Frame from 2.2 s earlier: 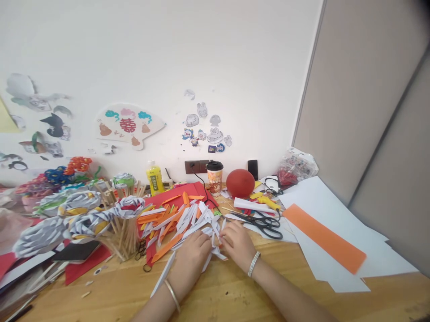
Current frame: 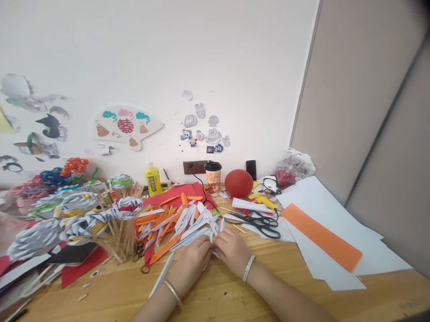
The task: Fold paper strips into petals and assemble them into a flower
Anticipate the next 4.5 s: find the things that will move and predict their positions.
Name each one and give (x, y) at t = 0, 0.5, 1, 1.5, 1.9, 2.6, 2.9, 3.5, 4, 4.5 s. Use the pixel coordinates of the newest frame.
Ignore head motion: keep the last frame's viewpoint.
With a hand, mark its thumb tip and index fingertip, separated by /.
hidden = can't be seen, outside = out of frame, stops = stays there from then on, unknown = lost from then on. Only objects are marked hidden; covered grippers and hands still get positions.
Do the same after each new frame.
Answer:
left hand: (208, 248)/(213, 254) (207, 247)/(211, 252) (207, 247)/(213, 251) (209, 245)/(212, 250) (212, 245)/(214, 247) (209, 248)/(214, 243) (209, 249)/(215, 245) (209, 246)/(215, 245) (209, 242)/(211, 250) (206, 242)/(208, 250)

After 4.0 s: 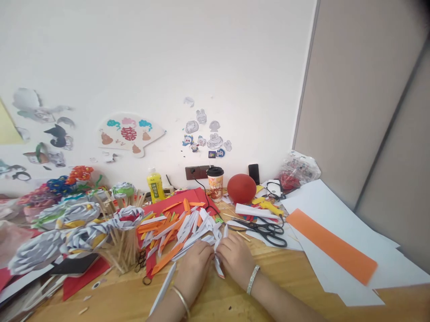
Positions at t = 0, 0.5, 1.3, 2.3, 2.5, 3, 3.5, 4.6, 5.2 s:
white and orange folded paper flower: (216, 253) (215, 253) (217, 252) (214, 246) (214, 246) (215, 265) (217, 262) (217, 251) (221, 277)
left hand: (212, 251)/(215, 259) (209, 251)/(211, 259) (211, 255)/(214, 260) (209, 250)/(205, 231) (208, 248)/(203, 237) (212, 248)/(211, 247) (215, 250)/(215, 248) (213, 257)/(217, 260) (221, 267)/(217, 264)
right hand: (217, 249)/(218, 256) (220, 254)/(220, 256) (221, 253)/(215, 252) (241, 235)/(237, 233) (248, 233)/(244, 229) (234, 240)/(230, 239) (219, 252)/(217, 247) (221, 252)/(218, 254) (216, 268)/(221, 258)

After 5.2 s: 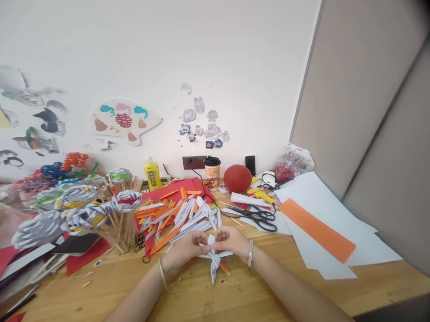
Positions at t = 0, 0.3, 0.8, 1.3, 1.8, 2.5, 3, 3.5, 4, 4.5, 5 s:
white and orange folded paper flower: (214, 257) (215, 258) (214, 257) (215, 254) (215, 256) (210, 250) (210, 250) (208, 249) (207, 252) (207, 247) (209, 250)
left hand: (215, 248)/(211, 245) (215, 249)/(208, 246) (213, 244)/(210, 247) (213, 246)/(212, 244) (209, 247)/(210, 248) (214, 234)/(210, 240) (211, 230)/(206, 240) (209, 229)/(204, 238) (207, 231)/(203, 238) (204, 227)/(201, 235) (207, 231)/(206, 238)
right hand: (210, 249)/(215, 241) (210, 251)/(216, 243) (210, 251)/(216, 242) (214, 249)/(214, 243) (213, 246)/(214, 244) (219, 242)/(210, 242) (213, 241)/(204, 244) (212, 245)/(204, 247) (213, 246)/(203, 250) (216, 248)/(203, 241) (219, 251)/(203, 245)

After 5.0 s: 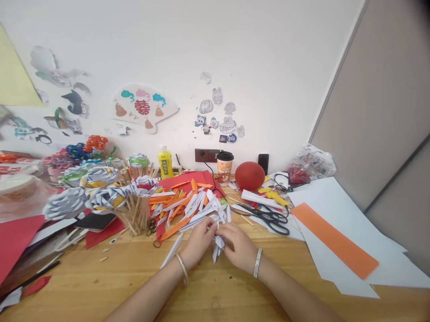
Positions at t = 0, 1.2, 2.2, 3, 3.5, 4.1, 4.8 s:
left hand: (218, 224)/(216, 231) (215, 224)/(215, 229) (219, 236)/(219, 242) (216, 236)/(222, 235) unknown
right hand: (229, 245)/(213, 238) (239, 221)/(233, 219) (240, 224)/(233, 223) (223, 234)/(219, 236) (224, 234)/(219, 230) (223, 235)/(218, 228) (229, 230)/(224, 231)

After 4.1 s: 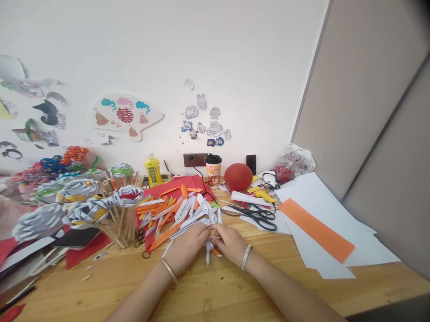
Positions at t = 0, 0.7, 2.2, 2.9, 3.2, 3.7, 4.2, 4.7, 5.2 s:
white and orange folded paper flower: (210, 247) (210, 244) (209, 242) (207, 245) (210, 242) (213, 235) (213, 235) (214, 236) (212, 252)
left hand: (207, 239)/(208, 243) (208, 237)/(208, 242) (207, 234)/(203, 241) (204, 231)/(200, 234) (207, 229)/(204, 230) (209, 232)/(212, 228) (209, 232)/(210, 235) (210, 234)/(213, 233) (211, 239)/(209, 239)
right hand: (214, 239)/(208, 232) (220, 233)/(214, 234) (212, 238)/(211, 240) (213, 233)/(211, 239) (215, 230)/(212, 230) (215, 228)/(213, 227) (213, 231)/(215, 231) (215, 230)/(215, 231) (210, 240)/(217, 237)

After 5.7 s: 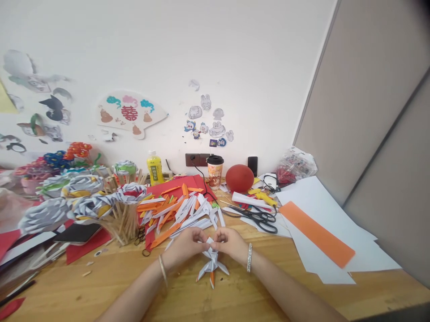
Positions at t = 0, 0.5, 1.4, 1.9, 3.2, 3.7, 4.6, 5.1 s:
white and orange folded paper flower: (212, 261) (212, 258) (212, 262) (208, 258) (205, 254) (208, 251) (209, 255) (206, 253)
left hand: (210, 246)/(206, 246) (212, 244)/(209, 244) (211, 250)/(208, 251) (214, 238)/(209, 242) (205, 228)/(203, 235) (205, 229)/(203, 237) (209, 233)/(208, 241) (202, 247)/(208, 249)
right hand: (208, 246)/(215, 244) (213, 246)/(216, 242) (213, 254)/(213, 249) (211, 247)/(208, 247) (202, 253)/(201, 249) (207, 254)/(204, 247) (220, 228)/(217, 227) (220, 240)/(220, 238)

